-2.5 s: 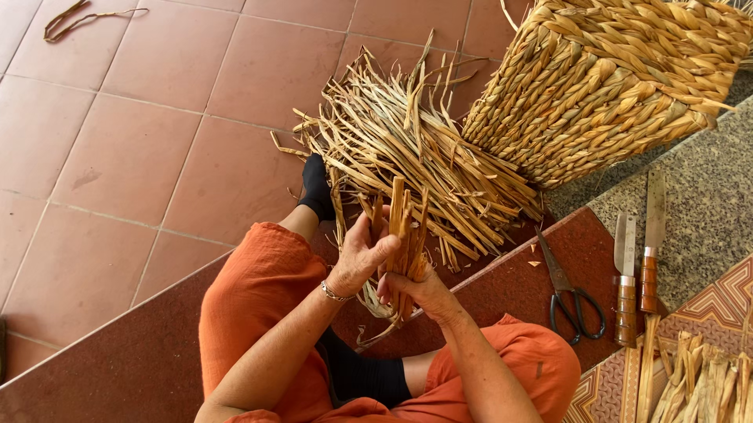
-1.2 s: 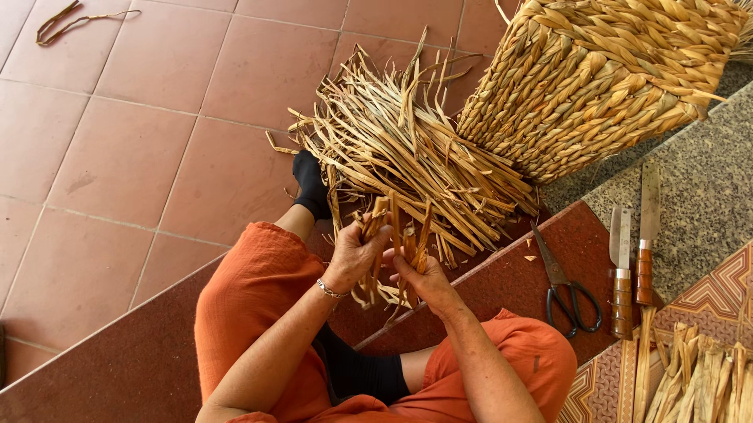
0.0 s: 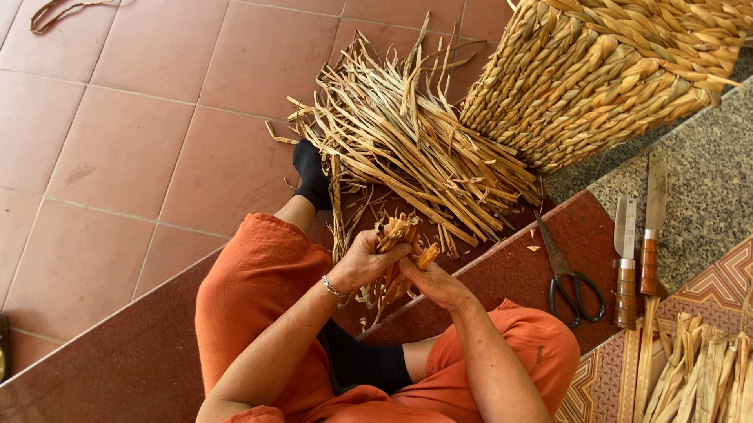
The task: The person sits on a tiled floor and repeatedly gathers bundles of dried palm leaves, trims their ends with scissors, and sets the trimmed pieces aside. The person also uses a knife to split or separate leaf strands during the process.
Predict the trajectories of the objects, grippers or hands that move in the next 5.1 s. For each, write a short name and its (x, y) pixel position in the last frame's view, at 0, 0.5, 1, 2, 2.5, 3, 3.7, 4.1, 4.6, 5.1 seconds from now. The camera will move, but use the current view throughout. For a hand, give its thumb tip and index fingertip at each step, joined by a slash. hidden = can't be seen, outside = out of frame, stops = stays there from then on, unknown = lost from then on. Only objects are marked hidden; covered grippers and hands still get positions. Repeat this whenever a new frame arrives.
bundle of dried palm leaves: (392, 256) (395, 258) (413, 254) (395, 213) (360, 211) (366, 218) (370, 225) stops
black-handled scissors: (565, 276) (565, 276) (565, 276) (563, 272) (563, 270) (570, 265) (434, 243) (435, 247) (431, 253) (433, 255)
left hand: (407, 248)/(414, 246) (416, 244)/(410, 215) (422, 278)/(423, 253) (411, 215)/(415, 209) (381, 210)/(386, 206) (383, 214)/(388, 214) (391, 222)/(393, 229) (393, 225)/(396, 231) stops
right hand: (404, 260)/(389, 246) (400, 252)/(388, 240) (426, 242)/(419, 224) unknown

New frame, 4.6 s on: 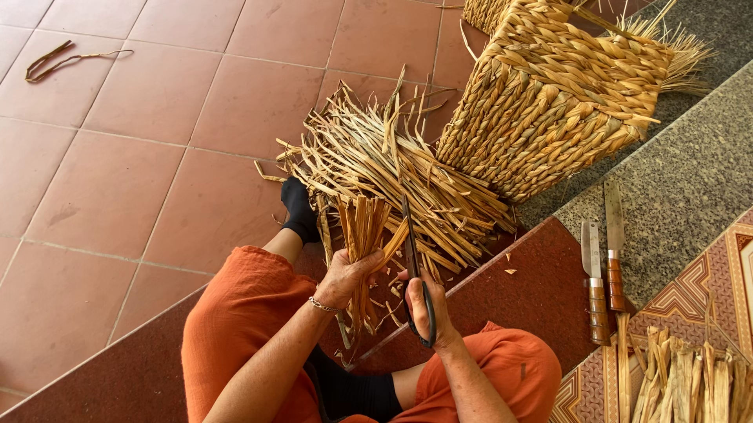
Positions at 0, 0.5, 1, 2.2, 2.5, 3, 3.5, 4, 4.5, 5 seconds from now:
bundle of dried palm leaves: (360, 256) (360, 257) (361, 262) (356, 256) (361, 258) (367, 263) stops
black-handled scissors: (415, 276) (417, 277) (460, 258) (414, 283) (409, 284) (416, 283) (419, 284) (408, 291) (413, 288) (427, 278)
left hand: (380, 253)/(383, 257) (380, 256)/(382, 260) (382, 266)/(382, 272) (371, 247)/(375, 249) (378, 255)/(381, 250) (388, 264)/(391, 262) (391, 267)/(393, 267) (392, 261)/(399, 260) (395, 272)/(393, 268) (388, 263)/(388, 268)
right hand: (416, 278)/(401, 274) (421, 284)/(401, 269) (469, 257)/(439, 252) (420, 294)/(402, 269) (411, 298)/(398, 270) (418, 294)/(404, 278) (423, 287)/(404, 285) (401, 306)/(404, 266) (411, 298)/(404, 275) (431, 288)/(409, 279)

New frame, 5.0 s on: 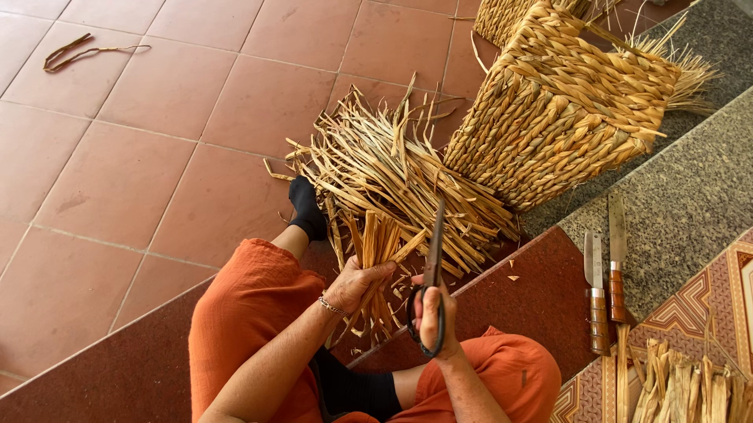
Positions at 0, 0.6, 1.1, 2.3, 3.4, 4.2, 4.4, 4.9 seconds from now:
bundle of dried palm leaves: (375, 264) (379, 270) (384, 274) (373, 288) (358, 233) (448, 165) (481, 164) (303, 261)
black-handled scissors: (432, 280) (418, 289) (417, 292) (432, 294) (530, 272) (539, 289) stops
left hand: (393, 263)/(393, 269) (393, 277)/(402, 269) (395, 281)/(404, 282) (389, 292)/(390, 300) (384, 222)/(385, 225) (487, 159)/(494, 157) (545, 162)/(542, 173) (182, 200)/(204, 202)
right hand: (435, 290)/(413, 281) (405, 302)/(418, 267) (416, 299)/(408, 284) (439, 314)/(417, 291) (514, 272)/(545, 268) (454, 298)/(506, 206) (415, 271)/(423, 213) (406, 312)/(403, 277)

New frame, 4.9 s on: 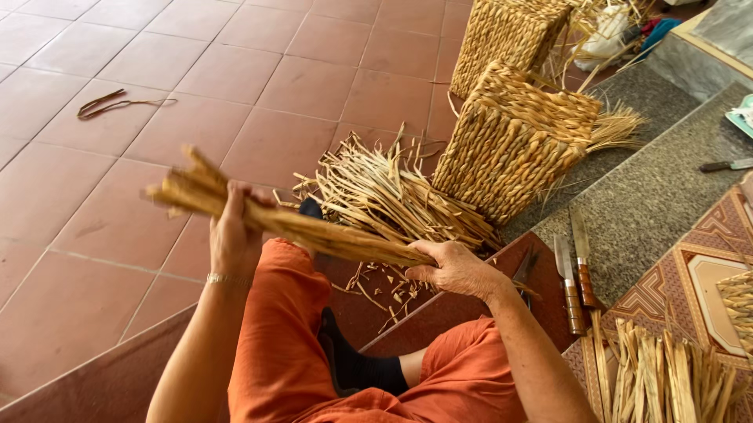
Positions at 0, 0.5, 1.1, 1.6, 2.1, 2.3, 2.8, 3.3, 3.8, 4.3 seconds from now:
bundle of dried palm leaves: (324, 235) (295, 310) (333, 286) (321, 268) (311, 262) (308, 265) (306, 272) (313, 275) (321, 276) (324, 275)
black-handled scissors: (524, 273) (524, 273) (524, 273) (511, 286) (525, 278) (504, 270) (374, 324) (368, 325) (369, 315) (423, 275)
left hand: (234, 184)/(249, 187) (181, 341)/(215, 342) (351, 294)/(352, 278) (328, 262)/(329, 268) (322, 266)/(323, 260) (317, 263)/(319, 253) (317, 268)/(319, 261) (324, 272)/(328, 262) (334, 280)/(336, 268) (328, 278)/(335, 284)
right hand: (407, 276)/(403, 254) (356, 291)/(361, 283) (359, 261)/(352, 257) (496, 296)/(516, 285) (510, 278)/(542, 278) (490, 277)/(491, 268) (370, 337)/(371, 315) (361, 346)/(370, 313) (366, 334)/(373, 306) (435, 286)/(416, 269)

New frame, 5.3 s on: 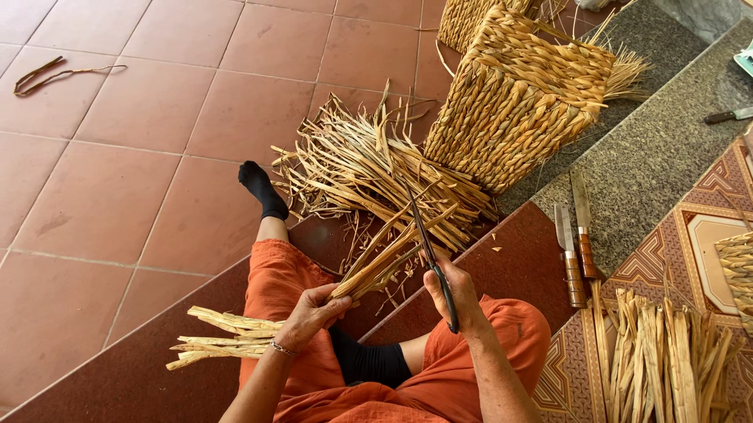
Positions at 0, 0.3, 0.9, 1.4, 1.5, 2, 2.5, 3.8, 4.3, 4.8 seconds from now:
bundle of dried palm leaves: (335, 296) (334, 296) (317, 309) (320, 311) (319, 309) (285, 268) (265, 263) (216, 276) (118, 317) (283, 285)
black-handled scissors: (433, 264) (436, 266) (428, 309) (430, 301) (430, 299) (434, 312) (435, 316) (531, 268) (539, 281) (432, 265)
single dried palm leaf strand: hidden hidden hidden hidden hidden (345, 265) (322, 253) (421, 268) (430, 271) (399, 301)
left hand: (348, 298)/(357, 292) (346, 296)/(356, 290) (351, 287)/(347, 266) (353, 294)/(352, 271) (352, 289)/(348, 268) (292, 267)/(301, 269) (264, 264)/(280, 259) (239, 269)/(235, 270) (134, 294)/(132, 304) (303, 274)/(312, 272)
right hand: (430, 275)/(425, 253) (434, 271)/(424, 258) (421, 324)/(431, 286) (425, 310)/(423, 287) (428, 307)/(422, 290) (443, 323)/(420, 302) (441, 312)/(415, 312) (515, 253)/(526, 249) (530, 257)/(545, 258) (419, 278)/(424, 275)

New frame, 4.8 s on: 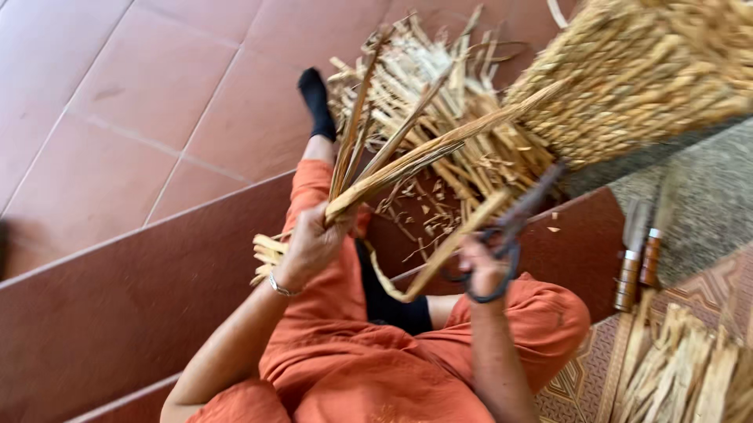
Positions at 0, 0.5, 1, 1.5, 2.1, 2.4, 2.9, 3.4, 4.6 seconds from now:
bundle of dried palm leaves: (333, 211) (381, 205) (371, 201) (381, 203) (339, 163) (315, 109) (324, 61) (412, 113) (387, 118)
black-handled scissors: (506, 233) (451, 224) (431, 256) (432, 262) (524, 220) (560, 232) (576, 247) stops
single dried palm leaf strand: (441, 256) (391, 250) hidden hidden hidden hidden hidden hidden hidden
left hand: (355, 205)/(363, 205) (408, 213)/(410, 207) (394, 205)/(395, 200) (402, 213)/(402, 209) (364, 173)/(362, 163) (351, 117)/(353, 105) (372, 69)/(378, 60) (453, 121)/(468, 103) (416, 102)/(430, 87)
right hand: (469, 239)/(476, 237) (410, 237)/(423, 216) (431, 262)/(410, 231) (426, 262)/(408, 243) (499, 210)/(517, 215) (526, 230)/(560, 237) (512, 214)/(529, 209) (436, 179)/(443, 169) (442, 240)/(395, 220)

